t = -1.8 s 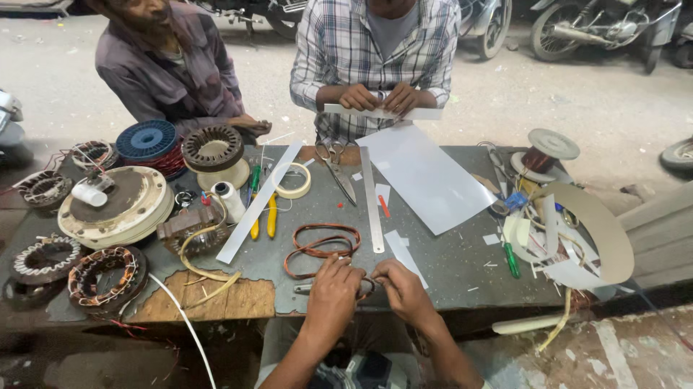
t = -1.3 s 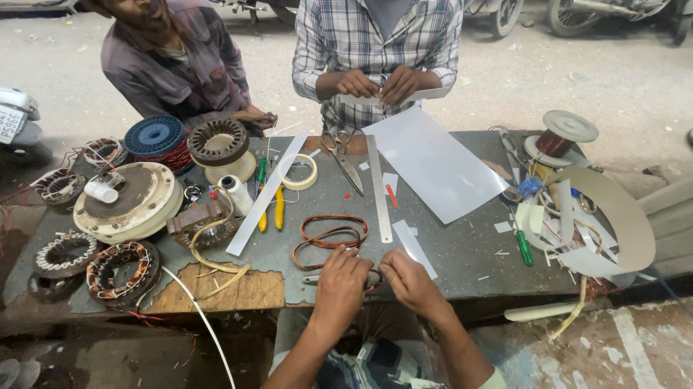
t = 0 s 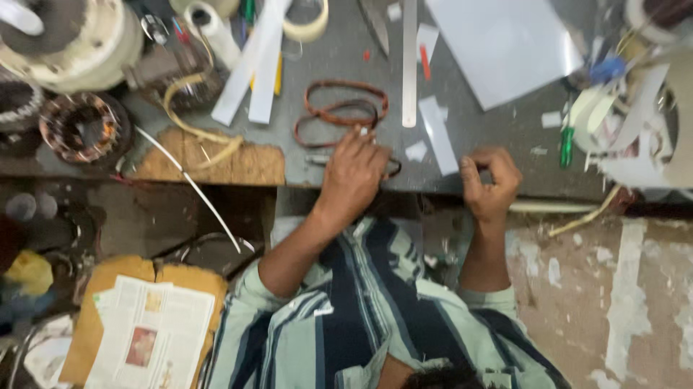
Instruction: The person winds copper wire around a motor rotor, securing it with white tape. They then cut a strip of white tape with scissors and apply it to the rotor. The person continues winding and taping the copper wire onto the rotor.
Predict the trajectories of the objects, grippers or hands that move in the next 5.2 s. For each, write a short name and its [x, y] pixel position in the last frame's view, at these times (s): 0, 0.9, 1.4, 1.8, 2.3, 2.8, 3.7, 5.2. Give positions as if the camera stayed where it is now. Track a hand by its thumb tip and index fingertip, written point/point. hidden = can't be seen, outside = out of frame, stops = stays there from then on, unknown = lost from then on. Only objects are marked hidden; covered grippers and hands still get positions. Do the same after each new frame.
metal motor rotor with shaft and copper windings: [366, 158] [385, 159] [389, 168] [389, 169] [390, 170] [389, 165] [391, 173] [389, 171]
left hand: [383, 170]/[384, 155] [398, 199]/[401, 191] [373, 195]/[375, 184] [367, 190]/[375, 179] [368, 191]/[374, 182] [369, 173]/[366, 163] [381, 164]/[383, 151] [370, 181]/[379, 160]
right hand: [466, 163]/[469, 165] [397, 188]/[398, 173] [396, 198]/[400, 188] [392, 201]/[398, 188] [393, 202]/[398, 190] [401, 178]/[406, 175] [402, 171]/[403, 165] [400, 178]/[404, 165]

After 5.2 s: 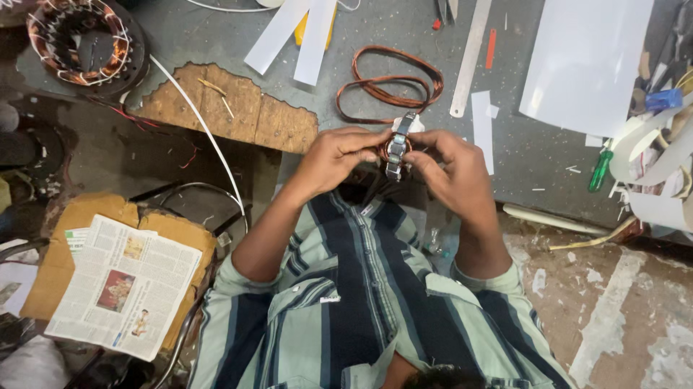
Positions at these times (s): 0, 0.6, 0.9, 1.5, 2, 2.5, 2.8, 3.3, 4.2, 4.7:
small white insulation paper piece: hidden hidden hidden [449, 169] [397, 195] [418, 146] [415, 139] [412, 141] [413, 139] [418, 138]
left hand: [376, 153]/[386, 131] [379, 158]/[390, 135] [351, 155]/[358, 130] [380, 216]/[386, 201] [390, 195]/[397, 181] [385, 165]/[378, 136] [395, 168]/[389, 127] [400, 171]/[396, 133] [395, 169]/[400, 137] [382, 151]/[405, 134]
right hand: [410, 154]/[415, 139] [408, 146]/[417, 145] [425, 172]/[424, 156] [444, 193]/[454, 174] [402, 201]/[407, 187] [427, 152]/[431, 149] [423, 138]/[426, 134] [418, 144]/[419, 134] [422, 145]/[421, 135] [426, 148]/[425, 136]

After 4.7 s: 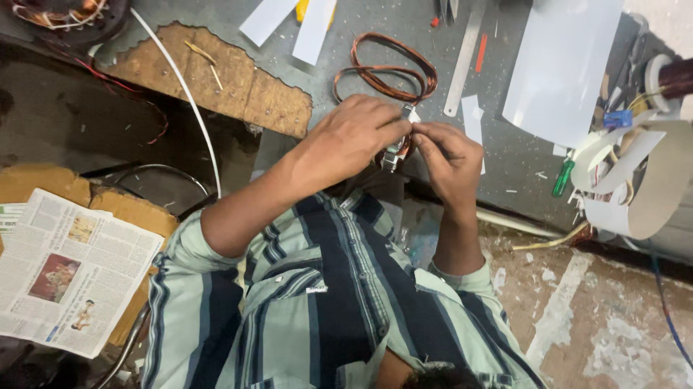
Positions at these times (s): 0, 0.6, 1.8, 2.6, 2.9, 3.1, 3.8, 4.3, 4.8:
small white insulation paper piece: hidden hidden [386, 188] [397, 148] [394, 147] [404, 167] [406, 147] hidden hidden
left hand: [377, 137]/[402, 122] [381, 158]/[386, 114] [377, 192]/[383, 177] [386, 171]/[377, 145] [384, 168]/[370, 142] [383, 167]/[368, 139] [374, 150]/[379, 139] [376, 146]/[385, 143] [378, 143]/[375, 138]
right hand: [418, 138]/[419, 126] [424, 160]/[429, 137] [391, 193]/[394, 183] [408, 179]/[409, 175] [406, 174]/[401, 175] [403, 178]/[403, 169] [408, 165]/[409, 155] [408, 158]/[417, 150] [413, 146]/[414, 146]

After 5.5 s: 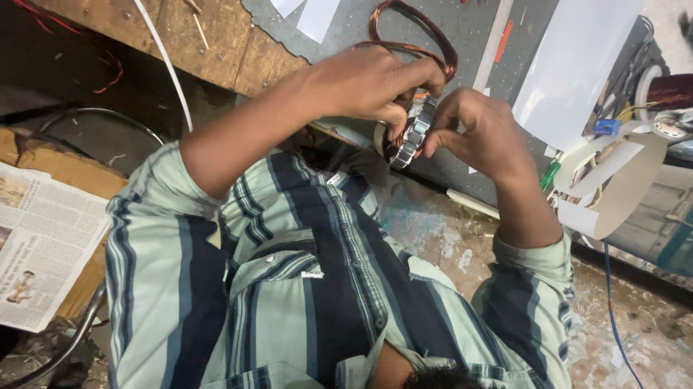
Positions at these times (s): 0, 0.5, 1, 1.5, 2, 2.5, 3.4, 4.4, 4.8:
metal motor rotor with shaft and copper windings: [413, 130] [420, 133] [431, 129] [441, 129] [424, 117] [421, 123] [422, 129] [417, 124] [422, 129]
copper wire coil loop: [396, 68] [396, 68] [396, 68] [396, 68] [396, 68] [416, 78] [420, 81] [407, 59] [414, 56]
left hand: [402, 130]/[431, 84] [400, 183]/[384, 116] [406, 155]/[379, 96] [406, 158]/[375, 96] [388, 134]/[396, 107] [413, 96]/[423, 96] [417, 115]/[421, 101] [379, 46]/[384, 37] [397, 60]/[408, 25]
right hand: [422, 142]/[450, 122] [400, 165]/[442, 103] [407, 165]/[462, 115] [414, 165]/[477, 124] [442, 130]/[465, 106] [447, 110]/[446, 108] [440, 128]/[451, 120] [381, 150]/[438, 105] [380, 155]/[440, 117]

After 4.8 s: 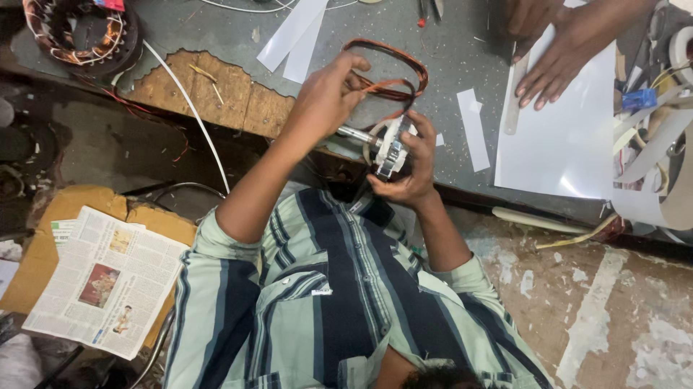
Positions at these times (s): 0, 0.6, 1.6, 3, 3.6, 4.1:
copper wire coil loop: [379, 86] [368, 58] [385, 51] [378, 45] [377, 41] [356, 43]
left hand: [361, 93]/[361, 64] [349, 88]/[337, 58] [365, 75]/[367, 66] [358, 73]/[361, 63] [355, 81]/[356, 77] [337, 92]/[340, 88]
right hand: [365, 177]/[404, 133] [369, 169]/[400, 120] [362, 177]/[395, 129] [376, 183]/[395, 108] [382, 182]/[421, 130] [367, 176]/[383, 129]

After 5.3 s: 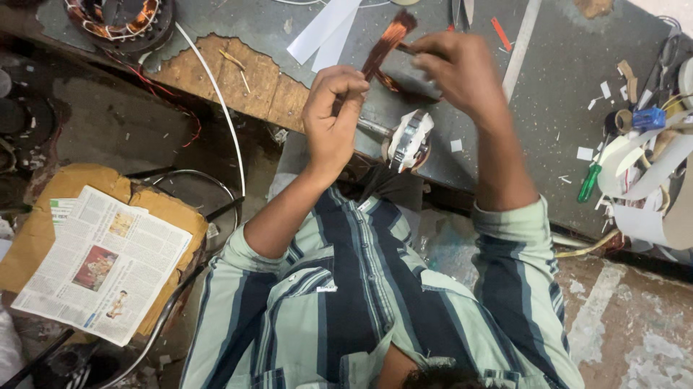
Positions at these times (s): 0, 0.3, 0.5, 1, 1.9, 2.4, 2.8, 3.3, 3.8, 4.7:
metal motor rotor with shaft and copper windings: [409, 140] [409, 140] [409, 140] [409, 140] [409, 140] [409, 142] [419, 138] [419, 138] [430, 130] [428, 139]
copper wire coil loop: [386, 49] [393, 88] [414, 86] [407, 92] [420, 97] [422, 75] [421, 79] [410, 109] [400, 109] [334, 70]
left hand: [357, 93]/[362, 89] [378, 95]/[372, 78] [362, 122]/[352, 69] [355, 115]/[350, 61] [368, 142]/[376, 132] [371, 126]/[377, 117] [368, 130]/[374, 120] [372, 153]/[376, 145] [372, 148]/[375, 143] [337, 109]/[342, 103]
right hand: [413, 56]/[413, 45] [408, 62]/[398, 39] [452, 31]/[434, 29] [441, 32]/[430, 35] [416, 144]/[418, 121] [392, 179]/[415, 117] [401, 168]/[429, 106] [396, 167]/[433, 104] [398, 155]/[456, 103] [406, 171]/[449, 104]

